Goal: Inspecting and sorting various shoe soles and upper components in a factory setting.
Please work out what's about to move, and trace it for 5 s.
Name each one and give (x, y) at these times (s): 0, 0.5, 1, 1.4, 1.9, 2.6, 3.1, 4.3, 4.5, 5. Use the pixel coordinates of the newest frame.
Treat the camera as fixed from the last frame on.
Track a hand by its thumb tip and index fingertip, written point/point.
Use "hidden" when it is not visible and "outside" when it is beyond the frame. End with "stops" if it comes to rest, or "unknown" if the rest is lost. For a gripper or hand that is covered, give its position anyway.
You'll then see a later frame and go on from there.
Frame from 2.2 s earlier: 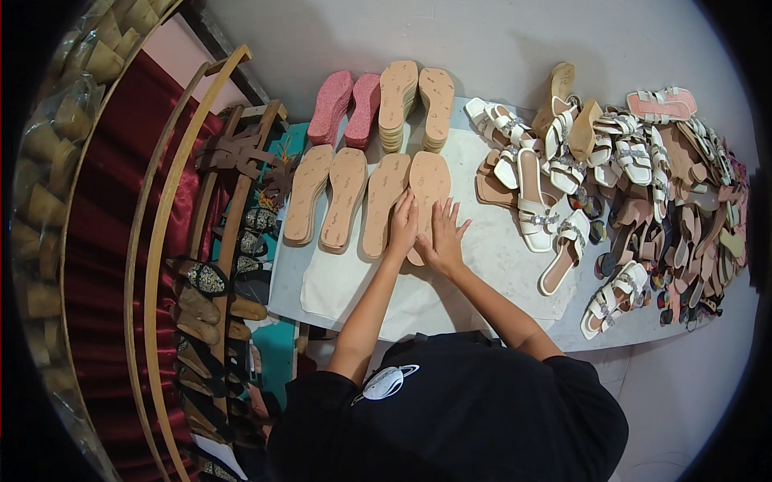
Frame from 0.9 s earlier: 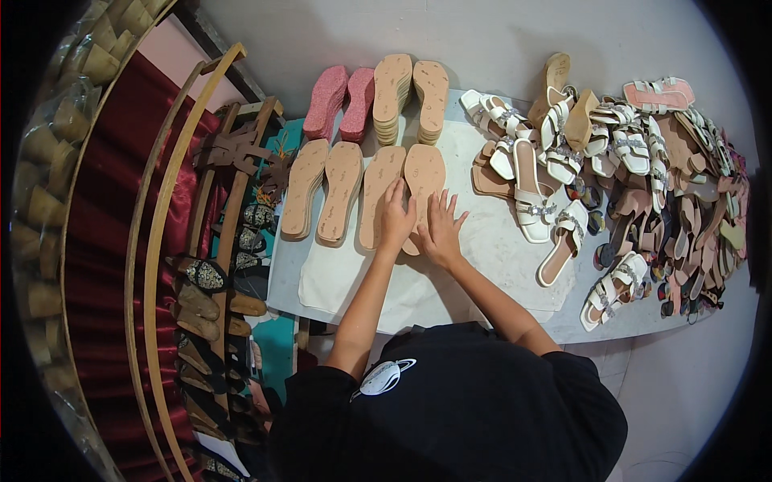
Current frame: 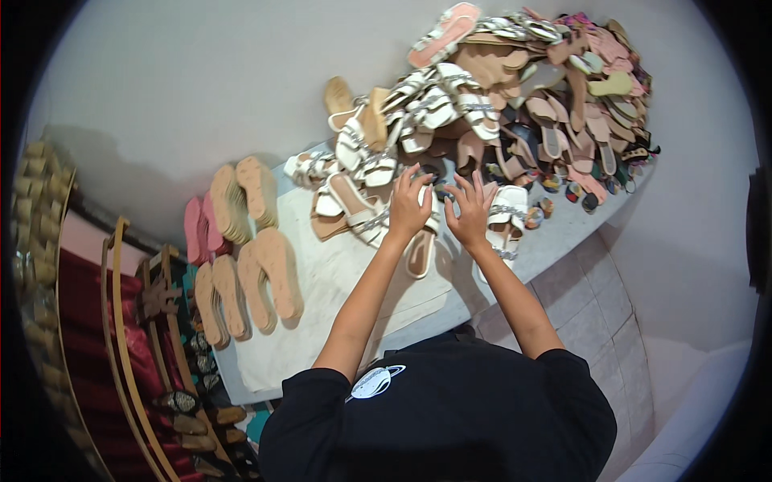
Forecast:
tan flat shoe sole: hidden hidden (512, 63) (519, 56) (513, 66) (514, 136) (491, 131) (339, 218) (303, 245) (247, 286)
left hand: (429, 192)/(429, 178) (503, 133)/(500, 121) (514, 104)/(505, 85) (490, 82)/(481, 77) (497, 66)/(502, 75) (503, 160)/(501, 151) (480, 169)/(477, 159) (348, 263)/(342, 251) (313, 287)/(308, 276) (257, 319)/(253, 311)
right hand: (448, 202)/(447, 190) (520, 144)/(518, 134) (519, 94)/(516, 79) (525, 76)/(522, 64) (520, 104)/(513, 90) (522, 103)/(523, 78) (505, 203)/(492, 176) (380, 269)/(368, 238) (343, 296)/(325, 267) (277, 329)/(260, 299)

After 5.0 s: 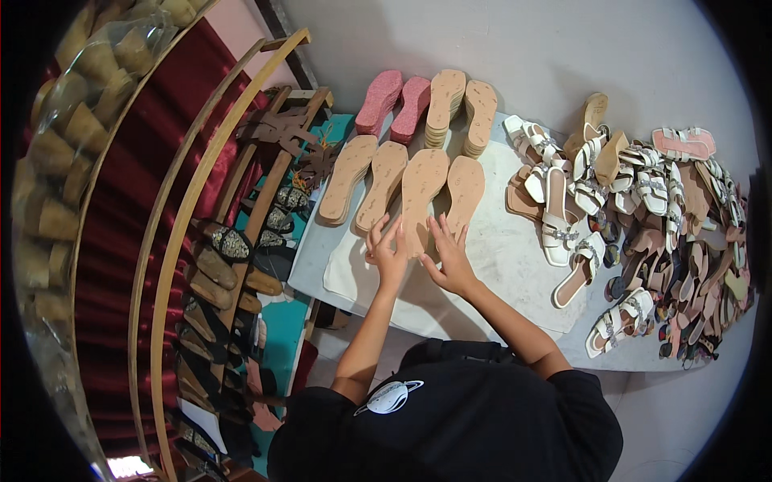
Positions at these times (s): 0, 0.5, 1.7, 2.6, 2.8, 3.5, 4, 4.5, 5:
tan flat shoe sole: hidden hidden hidden hidden hidden (710, 221) (709, 213) (713, 219) (726, 244)
left hand: (401, 232)/(400, 220) (400, 223)/(400, 212) (404, 225)/(401, 214) (534, 248)/(537, 232) (584, 262)/(591, 246) (677, 263)/(684, 249) (679, 241)/(685, 225) (684, 227)/(689, 209) (692, 222)/(692, 201)
right hand: (422, 258)/(432, 220) (412, 249)/(424, 211) (408, 252)/(421, 219) (540, 261)/(560, 241) (588, 278)/(607, 262) (675, 274)/(687, 262) (689, 221)/(696, 207) (703, 236)/(705, 224) (710, 260)/(717, 249)

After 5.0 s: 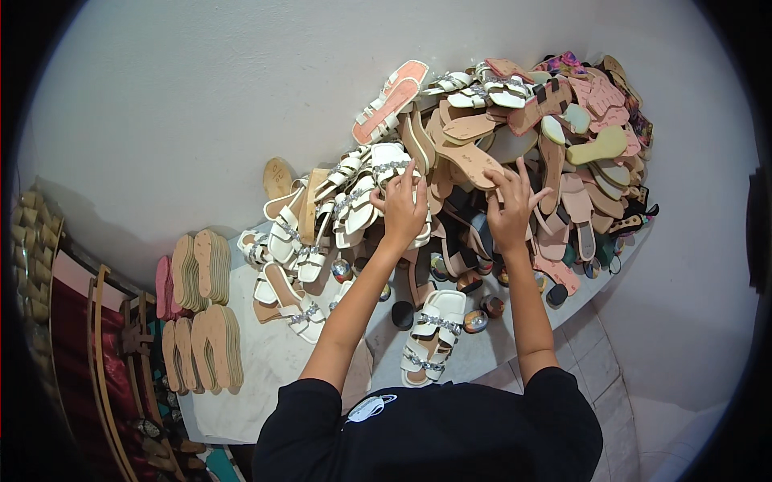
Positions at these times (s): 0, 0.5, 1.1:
tan flat shoe sole: (473, 165) (446, 239) (394, 321)
left hand: (424, 186)/(410, 164) (431, 242)/(422, 225) (390, 321)/(390, 305)
right hand: (493, 193)/(486, 174) (447, 307)/(443, 291) (400, 283)/(399, 246)

